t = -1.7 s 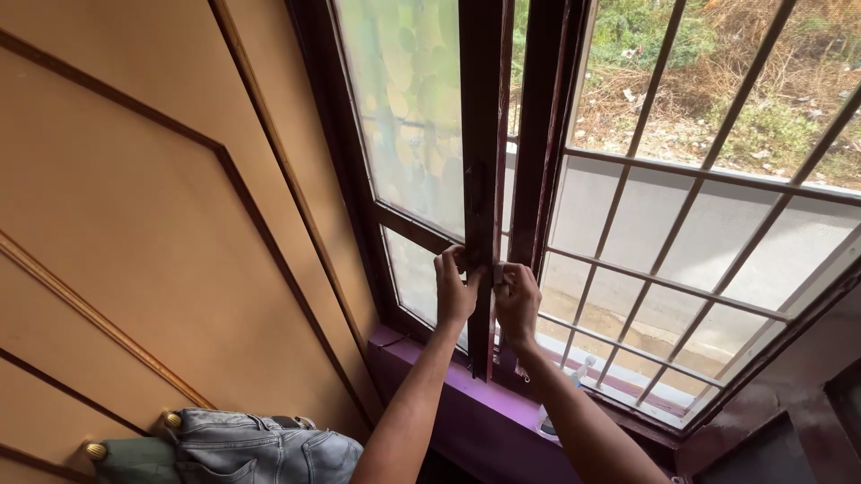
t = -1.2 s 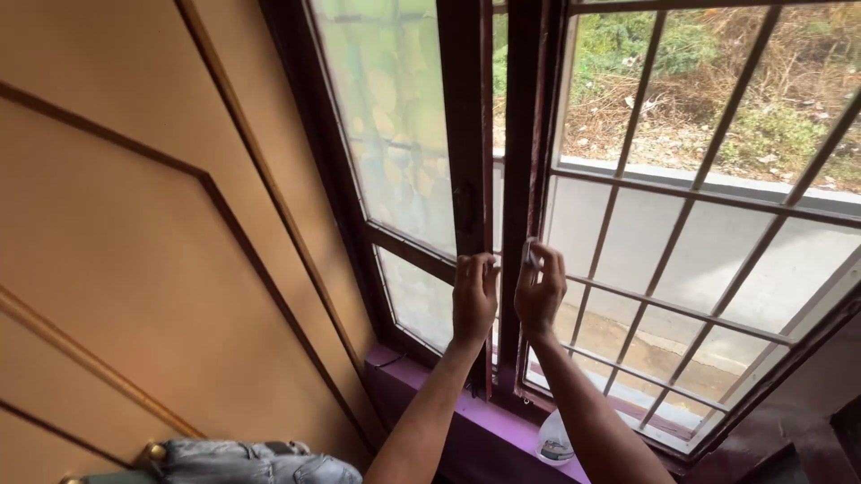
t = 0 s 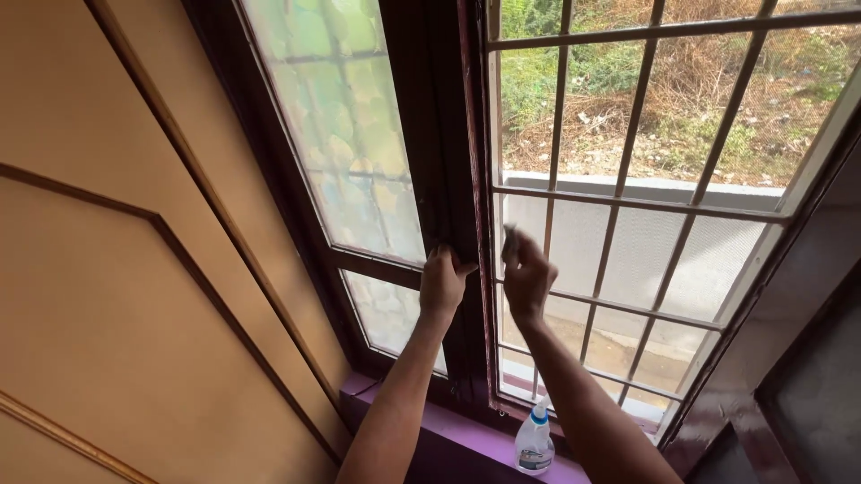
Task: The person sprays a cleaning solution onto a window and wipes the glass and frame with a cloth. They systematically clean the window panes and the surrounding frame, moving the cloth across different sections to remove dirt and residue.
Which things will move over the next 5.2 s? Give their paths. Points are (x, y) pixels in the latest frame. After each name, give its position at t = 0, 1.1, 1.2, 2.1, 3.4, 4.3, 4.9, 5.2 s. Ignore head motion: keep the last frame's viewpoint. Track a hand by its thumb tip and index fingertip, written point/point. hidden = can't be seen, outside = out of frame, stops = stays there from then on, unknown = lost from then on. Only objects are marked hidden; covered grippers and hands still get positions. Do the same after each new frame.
small grey cleaning cloth: (511, 243) (506, 243) (503, 217) (487, 274) (503, 303) (501, 295) (509, 345) (522, 345)
left hand: (476, 265)/(453, 263) (478, 270)/(455, 262) (478, 270)/(455, 261) (477, 268)/(456, 258) (495, 329)/(490, 331) (488, 320)/(482, 328) (521, 344)/(508, 339) (531, 340)/(518, 341)
right hand: (510, 240)/(510, 230) (505, 249)/(498, 245) (502, 226)/(503, 209) (490, 288)/(493, 263) (510, 307)/(505, 294) (504, 298)/(503, 286) (530, 351)/(502, 337) (542, 352)/(516, 345)

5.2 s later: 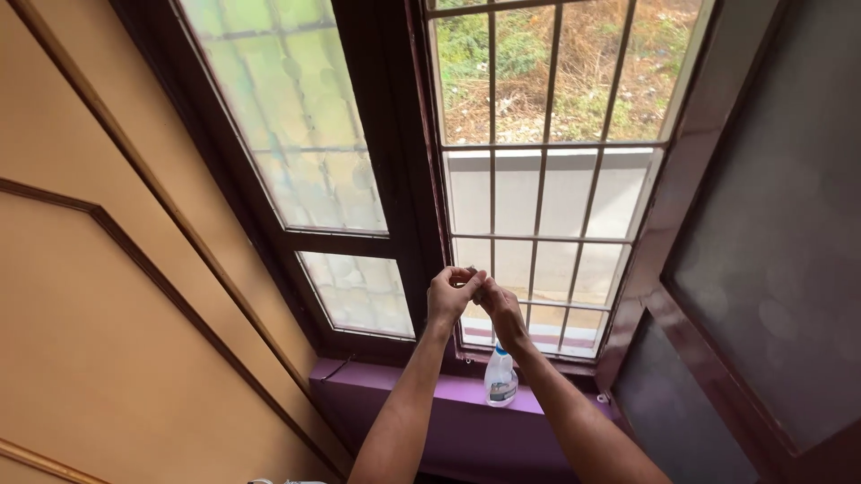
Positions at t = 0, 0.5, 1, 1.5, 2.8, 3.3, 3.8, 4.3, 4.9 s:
small grey cleaning cloth: (474, 278) (473, 279) (501, 279) (502, 271) (534, 233) (538, 233) (544, 225) stops
left hand: (481, 272)/(470, 276) (454, 267)/(459, 271) (500, 284)/(482, 274) (487, 252)/(484, 255) (528, 232)/(520, 234) stops
right hand: (491, 279)/(468, 281) (492, 270)/(482, 266) (503, 263)/(506, 265) (517, 264)/(515, 255) (549, 233)/(545, 222) (551, 229)/(546, 220) (555, 222)/(554, 221) (557, 232)/(551, 224) (558, 229)/(550, 224)

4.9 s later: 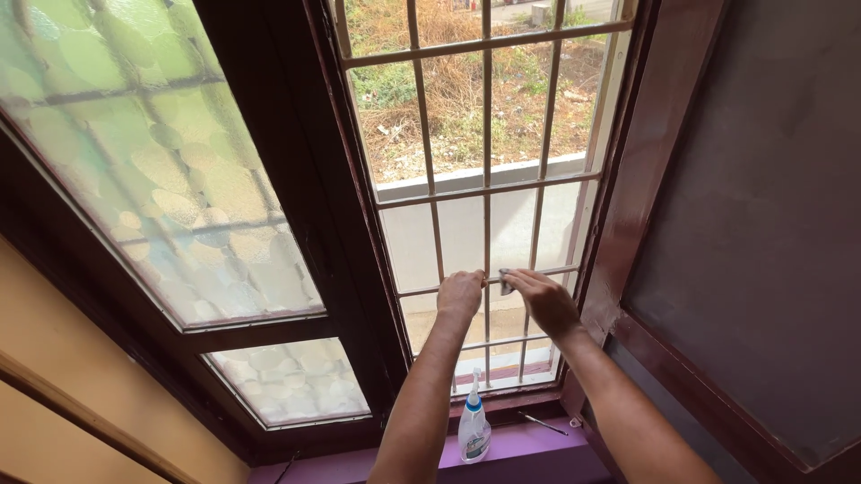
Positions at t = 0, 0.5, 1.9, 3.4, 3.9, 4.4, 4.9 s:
right hand: (519, 279)/(510, 275) (519, 280)/(509, 273) (506, 281)/(497, 276) (502, 280)/(496, 279) (528, 277)/(520, 271) (503, 279)/(500, 277) (525, 279)/(516, 270)

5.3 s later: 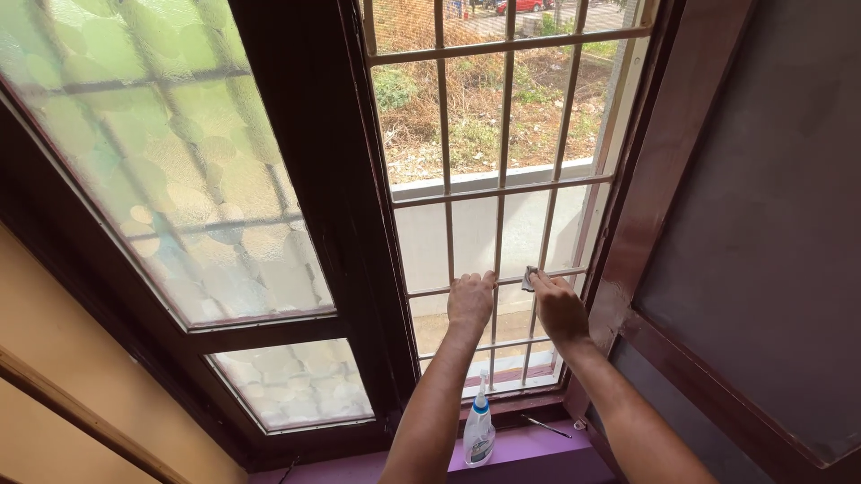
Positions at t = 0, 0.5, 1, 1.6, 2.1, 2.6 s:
small grey cleaning cloth: (529, 278) (478, 287) (436, 295) (559, 306) (673, 372) outside
left hand: (493, 286)/(489, 279) (459, 294)/(466, 285) (430, 297)/(431, 285) (558, 298)/(557, 294) (646, 345)/(662, 341) (661, 449)/(664, 420)
right hand: (539, 283)/(533, 274) (491, 294)/(483, 284) (443, 303)/(431, 298) (564, 313)/(569, 294) (699, 374)/(704, 359) outside/(783, 464)

